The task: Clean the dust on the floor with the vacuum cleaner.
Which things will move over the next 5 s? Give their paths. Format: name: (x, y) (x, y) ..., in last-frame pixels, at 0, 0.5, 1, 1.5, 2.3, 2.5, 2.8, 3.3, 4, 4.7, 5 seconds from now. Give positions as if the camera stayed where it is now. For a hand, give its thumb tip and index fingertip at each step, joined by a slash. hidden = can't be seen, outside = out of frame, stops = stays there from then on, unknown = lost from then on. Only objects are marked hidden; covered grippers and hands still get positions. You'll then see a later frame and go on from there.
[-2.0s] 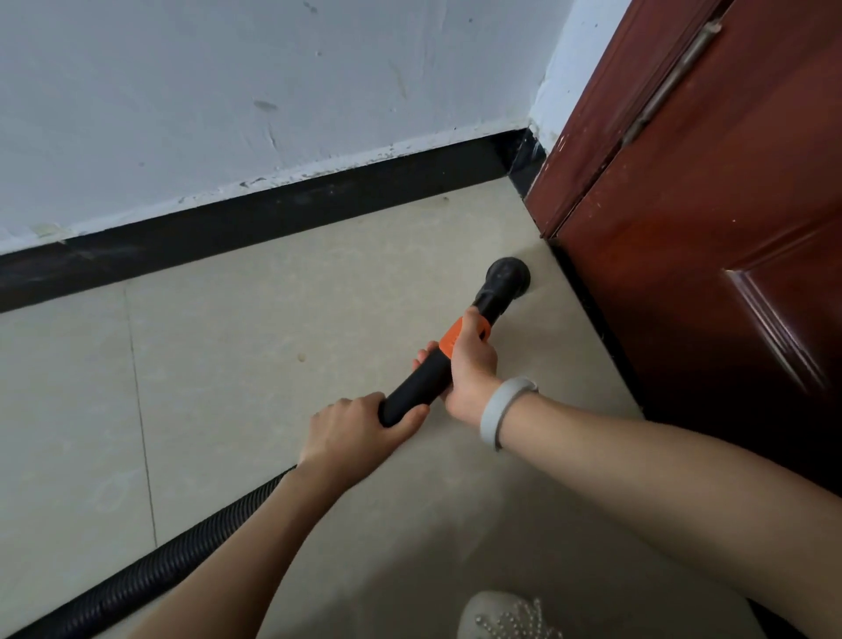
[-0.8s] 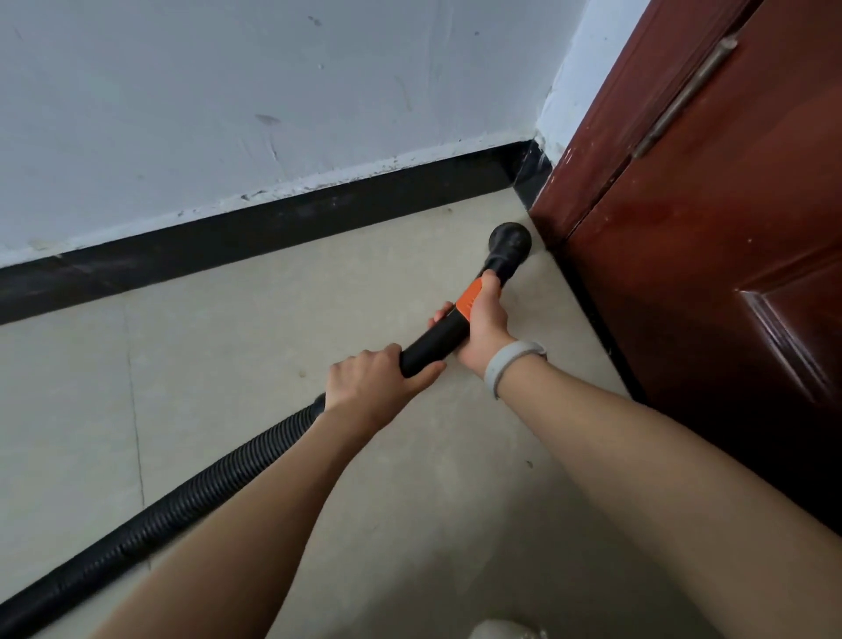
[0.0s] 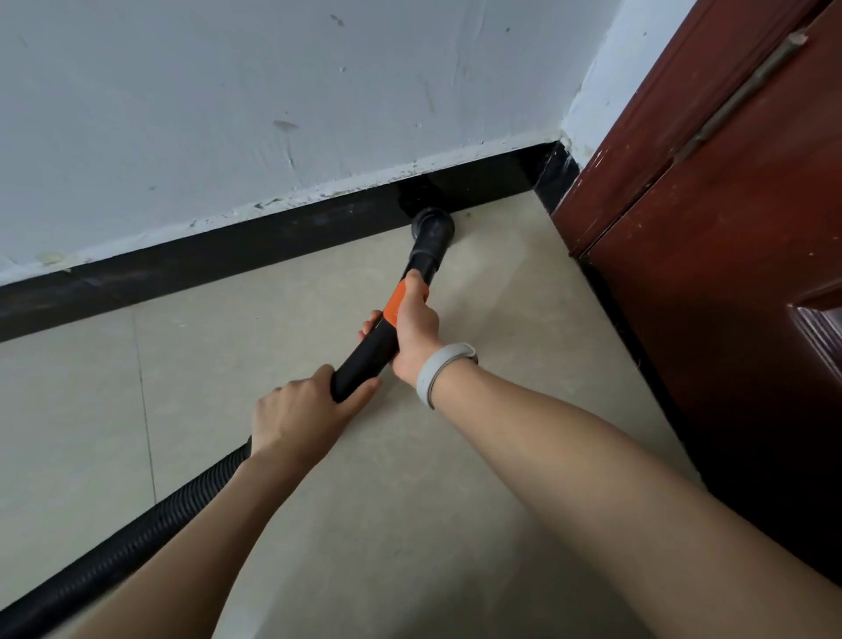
black vacuum hose with orange-trimmed handle and brush nozzle: (368, 356) (450, 306) (464, 348) (453, 466) (329, 535) (264, 552) (196, 638) outside (208, 584) (406, 363) (433, 310)
left hand: (373, 377)/(329, 396) (457, 318)/(428, 349) (465, 367)/(436, 391) (445, 496)/(415, 499) (308, 566)/(263, 567) (245, 586)/(204, 597) outside outside (204, 613)/(156, 614) (405, 388)/(368, 385) (439, 325)/(413, 342)
right hand: (401, 276)/(384, 307) (495, 234)/(474, 262) (512, 277)/(492, 306) (521, 395)/(489, 420) (409, 469)/(404, 481) (339, 466)/(342, 481) (256, 525)/(267, 548) outside (295, 515)/(296, 530) (463, 279)/(441, 303) (490, 227)/(474, 251)

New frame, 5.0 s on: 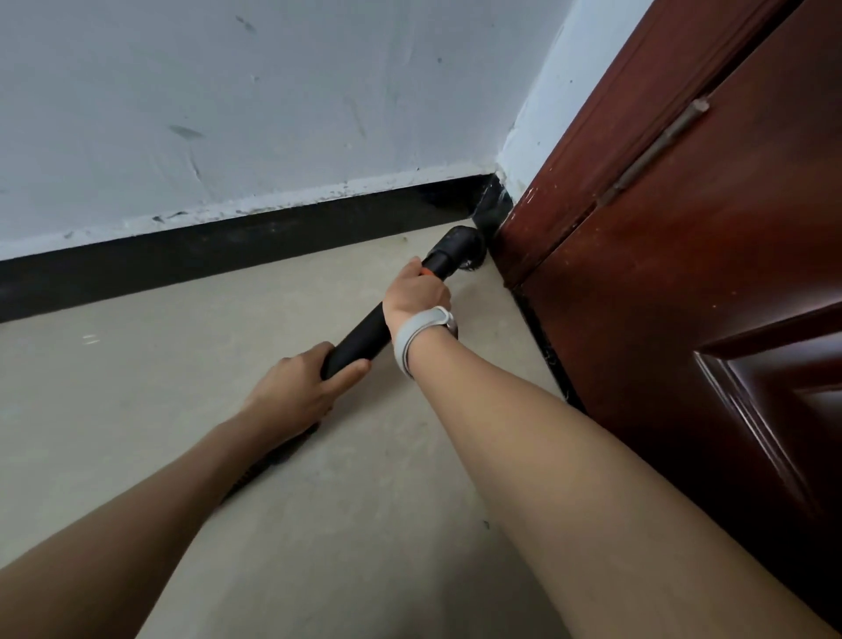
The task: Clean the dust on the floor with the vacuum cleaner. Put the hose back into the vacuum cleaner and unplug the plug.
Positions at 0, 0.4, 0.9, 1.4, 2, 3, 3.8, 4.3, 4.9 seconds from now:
black vacuum hose with orange-trimmed handle and brush nozzle: (360, 341) (378, 333) (316, 366) (358, 350) outside outside hidden hidden hidden
left hand: (365, 359)/(338, 377) (382, 349)/(357, 370) (315, 388)/(288, 404) (358, 372)/(318, 369) outside outside unknown
right hand: (422, 256)/(408, 279) (437, 249)/(422, 268) (378, 275)/(379, 307) (411, 276)/(398, 296) (35, 469)/(68, 493) outside/(36, 590) unknown

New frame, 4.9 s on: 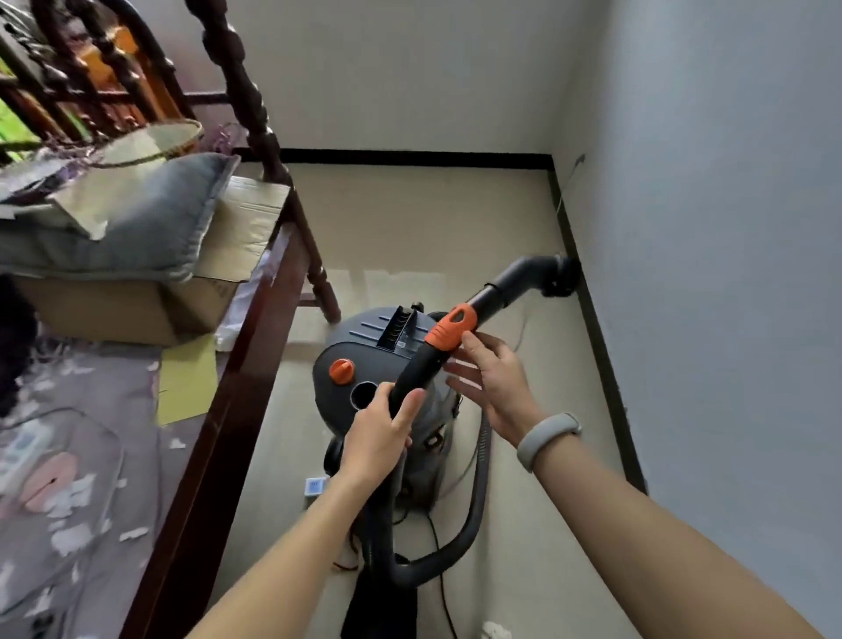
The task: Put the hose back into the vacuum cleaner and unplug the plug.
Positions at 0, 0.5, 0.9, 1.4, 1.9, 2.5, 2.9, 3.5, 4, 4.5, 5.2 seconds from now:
black vacuum hose with orange-trimmed handle and brush nozzle: (418, 369) (316, 330) (321, 328) (305, 335) (277, 340) (289, 341) (298, 323) (313, 282) (289, 287) (265, 262) (294, 231)
left hand: (427, 388)/(414, 397) (321, 345)/(317, 367) (327, 344)/(325, 365) (309, 348)/(308, 371) (283, 356)/(282, 378) (297, 358)/(292, 376) (300, 363)/(295, 349) (332, 335)/(326, 340) (308, 298)/(307, 309) (277, 295)/(274, 291) (266, 265)/(263, 255)
right hand: (465, 335)/(460, 336) (395, 389)/(404, 413) (401, 393)/(419, 398) (387, 395)/(404, 389) (335, 387)/(349, 386) (350, 342)/(337, 306) (341, 298)/(348, 298) (376, 382)/(383, 359) (308, 438)/(327, 425) (329, 326)/(343, 291) (353, 229)/(354, 212)

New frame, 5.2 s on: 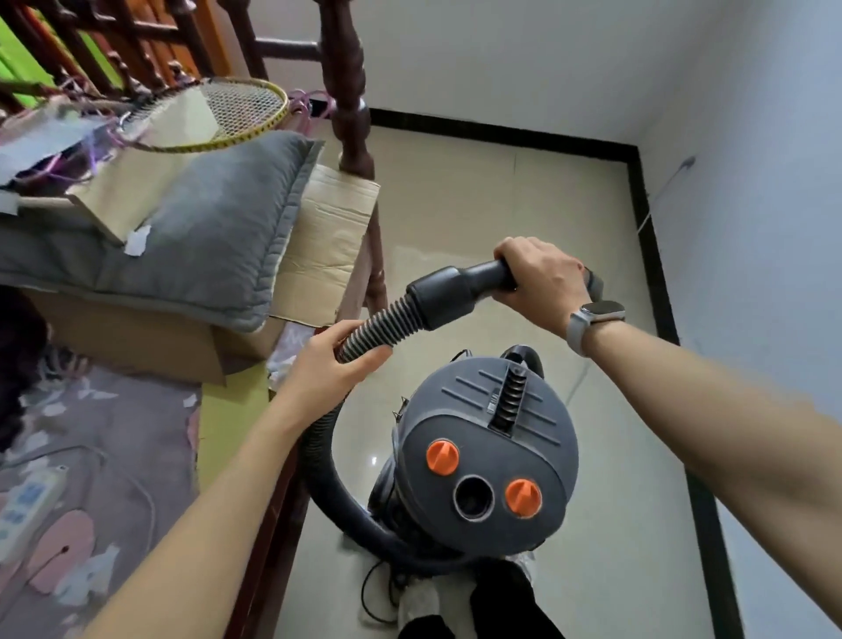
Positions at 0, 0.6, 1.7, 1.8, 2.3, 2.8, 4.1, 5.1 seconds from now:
black vacuum hose with orange-trimmed handle and brush nozzle: (437, 298) (534, 333) (462, 406) (465, 406) (474, 387) (430, 514) stops
black power cord with plug: (385, 590) (385, 590) (385, 590) (385, 590) (385, 590) (385, 590) (412, 564) (399, 604)
white power strip with blue sockets: hidden hidden hidden hidden hidden hidden (376, 528) (370, 572)
left hand: (391, 345)/(385, 328) (542, 301)/(528, 282) (514, 360)/(504, 344) (515, 360)/(504, 344) (516, 358)/(505, 338) (463, 490)/(455, 463) (362, 536)/(359, 503) (365, 580)/(361, 555)
right hand: (502, 287)/(508, 263) (622, 339)/(633, 336) (525, 371)/(524, 372) (524, 372)/(523, 374) (537, 374)/(537, 363) (522, 521)/(520, 486) (380, 564)/(369, 541) (373, 561)/(377, 565)

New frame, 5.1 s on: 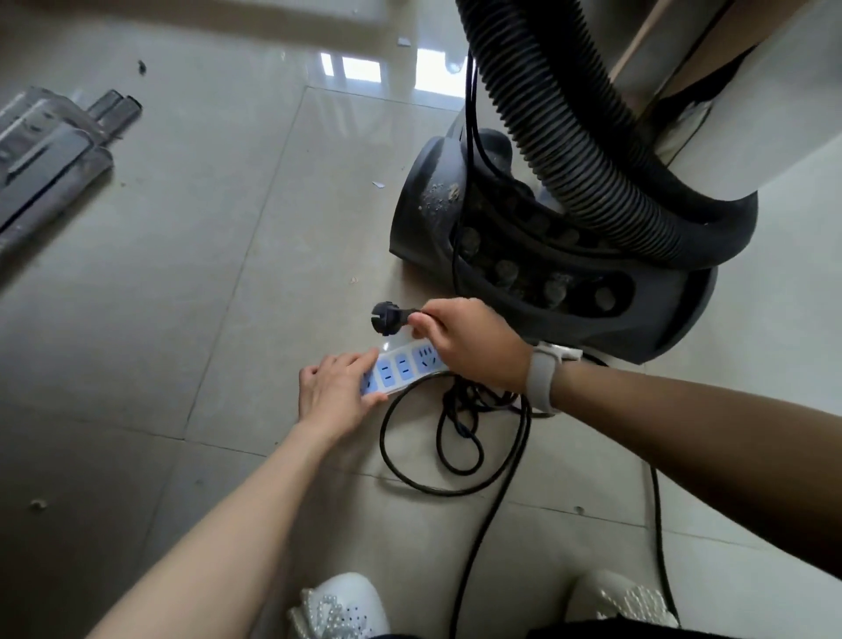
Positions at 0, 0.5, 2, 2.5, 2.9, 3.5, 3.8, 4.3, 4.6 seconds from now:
black power cord with plug: (471, 406) (507, 388) hidden hidden hidden hidden hidden hidden hidden
left hand: (387, 383)/(378, 344) (503, 385)/(479, 336) unknown
right hand: (411, 311)/(416, 330) (572, 371)/(572, 380) unknown

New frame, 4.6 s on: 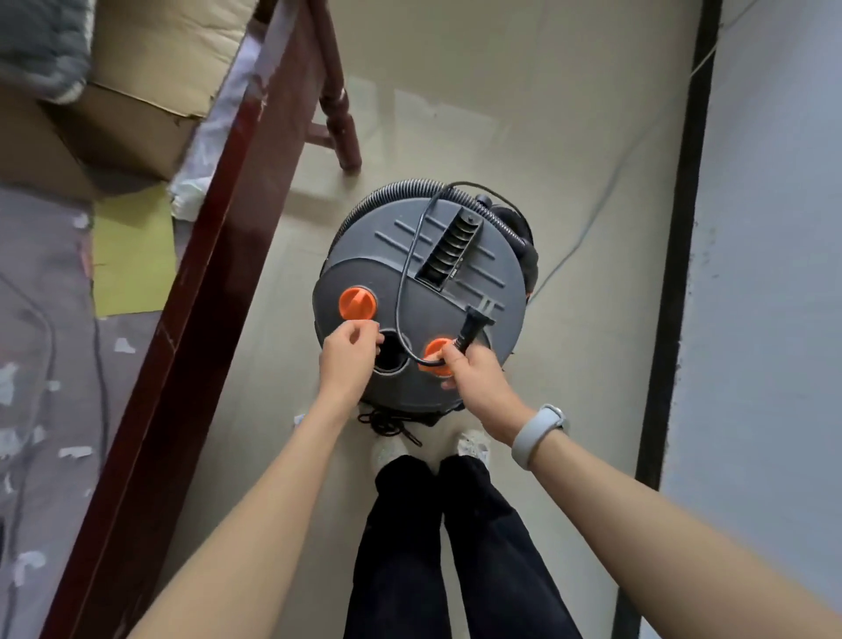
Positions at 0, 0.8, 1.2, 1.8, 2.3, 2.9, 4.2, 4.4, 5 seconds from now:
black power cord with plug: (401, 316) (413, 263) (463, 199) (534, 187) outside outside (329, 269) (303, 318) (316, 448)
left hand: (373, 320)/(383, 327) (395, 293)/(378, 279) (461, 201)/(445, 197) (454, 190)/(450, 197) (593, 2)/(579, 1) outside (305, 295)/(308, 313) (294, 357)/(295, 379) (292, 420)/(302, 429)
right hand: (444, 344)/(431, 362) (514, 244)/(502, 233) (506, 212)/(492, 188) (606, 241)/(612, 251) outside (608, 136)/(614, 145) (400, 247)/(384, 223) (373, 321)/(355, 311) (372, 474)/(388, 484)

